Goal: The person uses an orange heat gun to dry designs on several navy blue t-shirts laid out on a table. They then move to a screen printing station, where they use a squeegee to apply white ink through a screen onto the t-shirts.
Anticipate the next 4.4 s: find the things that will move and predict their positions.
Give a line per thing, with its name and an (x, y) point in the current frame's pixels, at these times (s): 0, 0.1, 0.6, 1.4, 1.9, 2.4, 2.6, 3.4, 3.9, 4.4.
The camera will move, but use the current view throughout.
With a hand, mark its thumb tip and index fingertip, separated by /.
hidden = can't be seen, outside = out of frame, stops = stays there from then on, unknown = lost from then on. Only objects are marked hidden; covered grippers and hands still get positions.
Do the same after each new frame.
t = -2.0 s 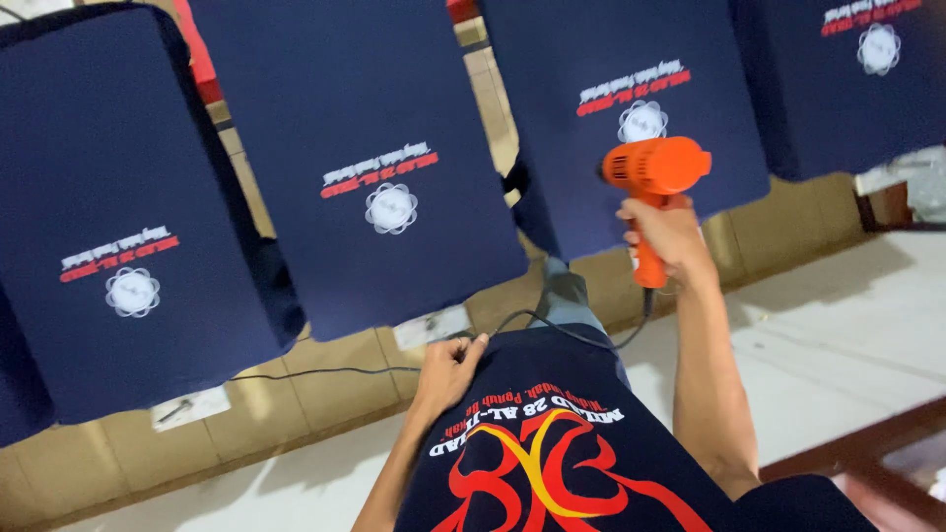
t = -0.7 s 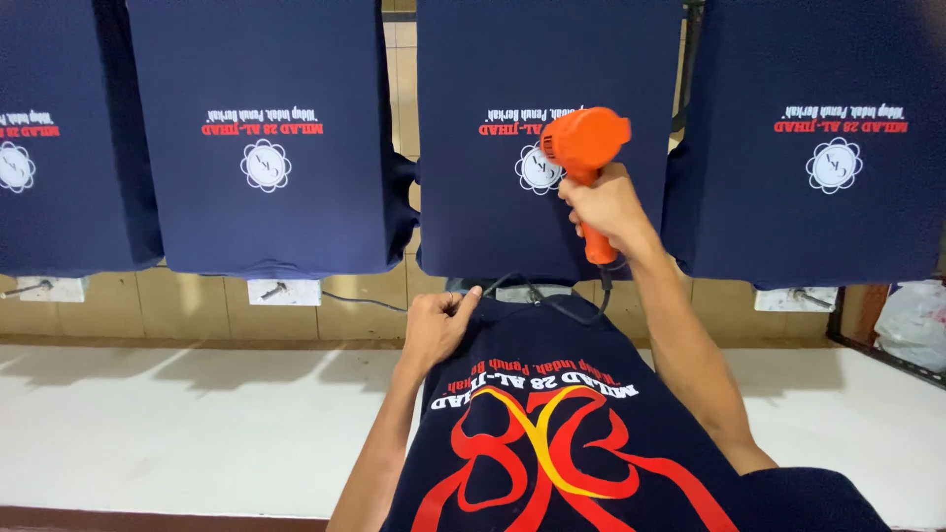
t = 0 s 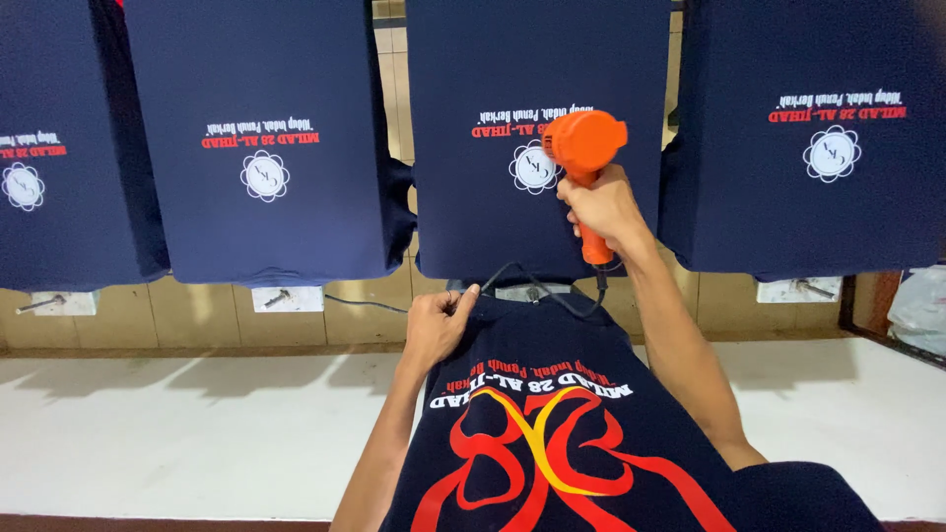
orange heat gun: (585, 155) (589, 152) (585, 140) (586, 178) (564, 159) (598, 176) (600, 179) (536, 103) (583, 104) (607, 104)
black power cord: (510, 266) (511, 263) (510, 269) (513, 269) (508, 266) (511, 267) (508, 270) (489, 254) (504, 246) (507, 255)
right hand: (562, 192)/(564, 188) (562, 193)/(564, 185) (559, 187)/(561, 178) (563, 226)/(565, 223) (545, 198)/(548, 192) (576, 216)/(580, 211) (583, 218)/(587, 209) (516, 149)/(519, 149) (559, 151)/(560, 145) (581, 153)/(585, 143)

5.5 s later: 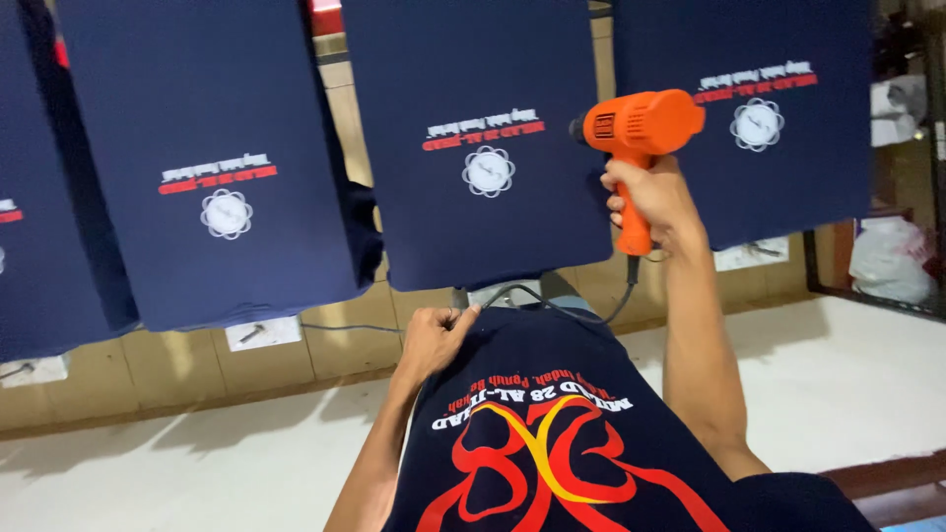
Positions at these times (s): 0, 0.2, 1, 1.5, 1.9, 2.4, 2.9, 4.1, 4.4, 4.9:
orange heat gun: (639, 136) (743, 137) (849, 133) (850, 139) (861, 142) (837, 140) (844, 103) (854, 126) (842, 88) (792, 65)
black power cord: (511, 288) (574, 303) (651, 278) (744, 290) (742, 287) (744, 279) (742, 261) (747, 267) (743, 260) (731, 252)
left hand: (474, 309)/(446, 344) (542, 318)/(510, 348) (615, 286)/(593, 321) (719, 271)/(684, 300) (711, 263)/(681, 292) (712, 256)/(687, 287) (710, 241)/(686, 275) (718, 243)/(694, 280) (714, 240)/(691, 278) (699, 238)/(681, 276)
right hand: (601, 179)/(606, 169) (699, 172)/(705, 165) (819, 167)/(835, 171) (823, 176)/(829, 181) (828, 180)/(838, 184) (814, 176)/(818, 181) (812, 147)/(811, 145) (823, 161)/(824, 163) (812, 131)/(807, 129) (769, 113)/(764, 111)

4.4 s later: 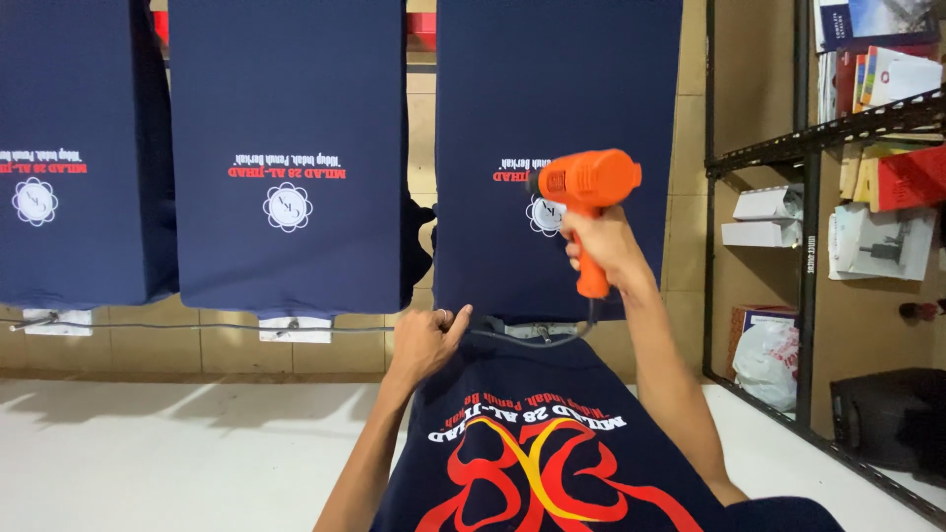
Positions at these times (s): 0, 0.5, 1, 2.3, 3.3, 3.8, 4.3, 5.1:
orange heat gun: (587, 191) (556, 160) (594, 168) (631, 179) (623, 183) (602, 229) (595, 242) (307, 229)
black power cord: (495, 335) (488, 325) (486, 317) (489, 314) (483, 318) (490, 342) (492, 355) (286, 374)
left hand: (469, 311)/(447, 343) (458, 306)/(438, 339) (458, 300)/(434, 333) (457, 297)/(435, 330) (453, 296)/(431, 331) (460, 309)/(434, 343) (460, 316)/(434, 349) (251, 346)/(192, 380)
right hand: (558, 226)/(561, 222) (533, 200)/(536, 198) (565, 203)/(567, 202) (593, 207)/(597, 211) (585, 212)/(588, 215) (567, 259)/(574, 259) (563, 269)/(562, 261) (293, 279)/(296, 270)

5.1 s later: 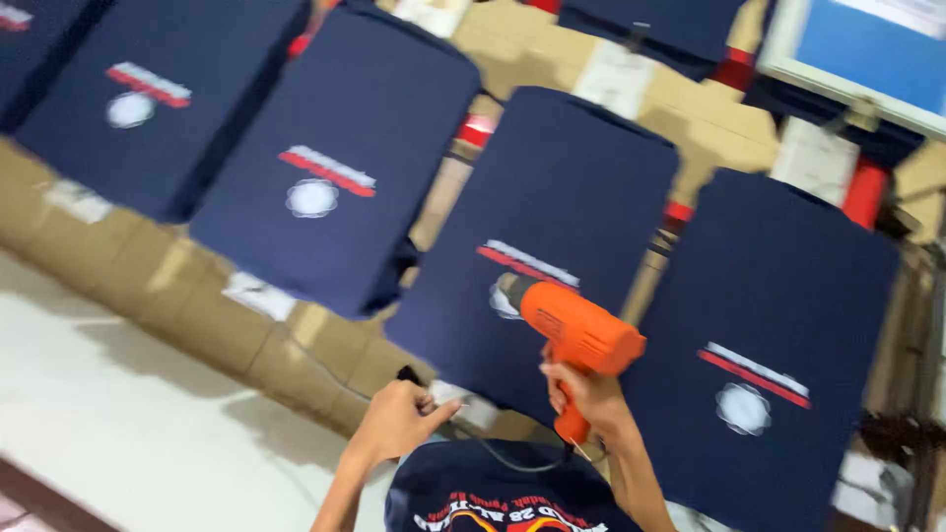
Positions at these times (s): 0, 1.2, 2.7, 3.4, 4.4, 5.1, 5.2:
orange heat gun: (578, 332) (605, 61) outside outside outside outside outside
black power cord: (488, 448) (578, 232) outside outside hidden outside outside
left hand: (458, 404)/(404, 414) (553, 247)/(566, 270) outside outside outside outside outside
right hand: (545, 368)/(545, 360) (619, 146)/(596, 131) outside outside outside outside outside

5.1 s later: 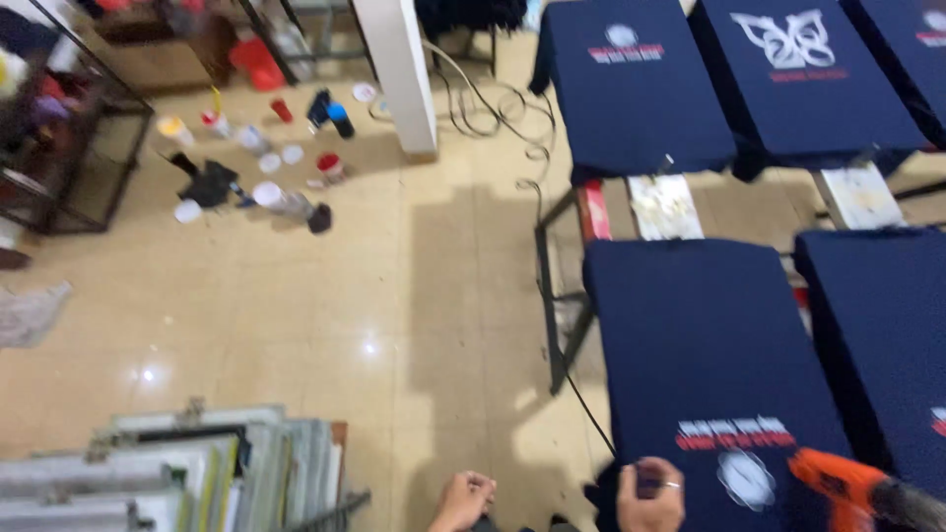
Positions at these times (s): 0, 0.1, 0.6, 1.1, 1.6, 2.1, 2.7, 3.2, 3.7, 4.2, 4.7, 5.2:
left hand: (492, 483)/(493, 490) (471, 442)/(474, 449) (445, 242)/(448, 247) (434, 70)/(438, 74) outside outside outside outside outside outside outside outside
right hand: (630, 465)/(645, 461) (556, 438)/(561, 428) (464, 227)/(467, 231) (467, 68)/(470, 70) outside outside outside outside outside outside outside outside

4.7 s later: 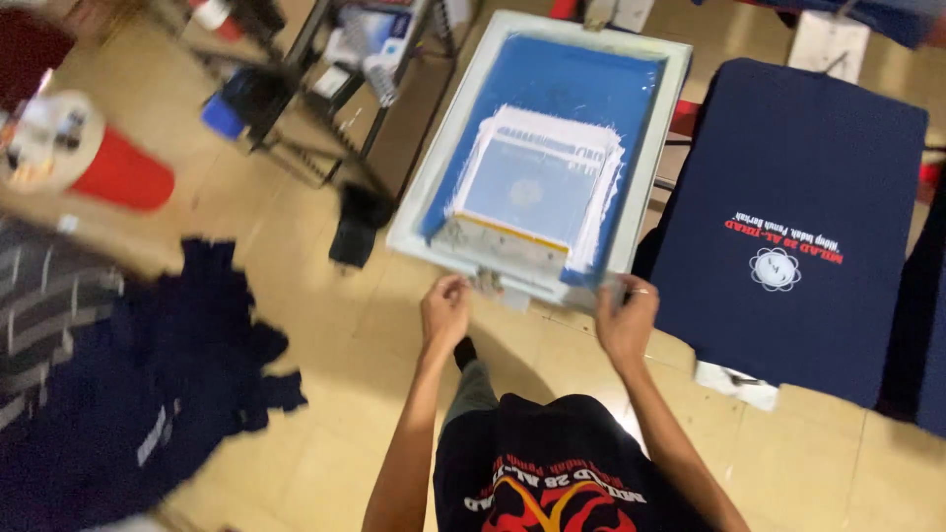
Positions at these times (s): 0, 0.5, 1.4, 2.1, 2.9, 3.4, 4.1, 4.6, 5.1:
blue screen printing frame: (542, 155) (542, 159) (547, 187) (558, 165) stops
metal squeegee with yellow blade: (503, 248) (503, 248) (503, 248) (503, 248) (503, 248) (509, 231) (552, 145) (511, 228) (522, 205)
left hand: (470, 292)/(467, 284) (418, 190)/(413, 207) (428, 182)/(424, 191) (432, 191)/(427, 202) (430, 190)/(419, 200) (472, 232)/(480, 221) (519, 137)/(526, 132) (484, 213)/(484, 210) (495, 187)/(492, 190)
right hand: (601, 288)/(614, 278) (616, 242)/(619, 265) (630, 250)/(617, 282) (622, 259)/(619, 276) (609, 248)/(631, 251) (550, 261)/(546, 246) (590, 161)/(592, 161) (552, 263)/(545, 248) (560, 235)/(554, 225)

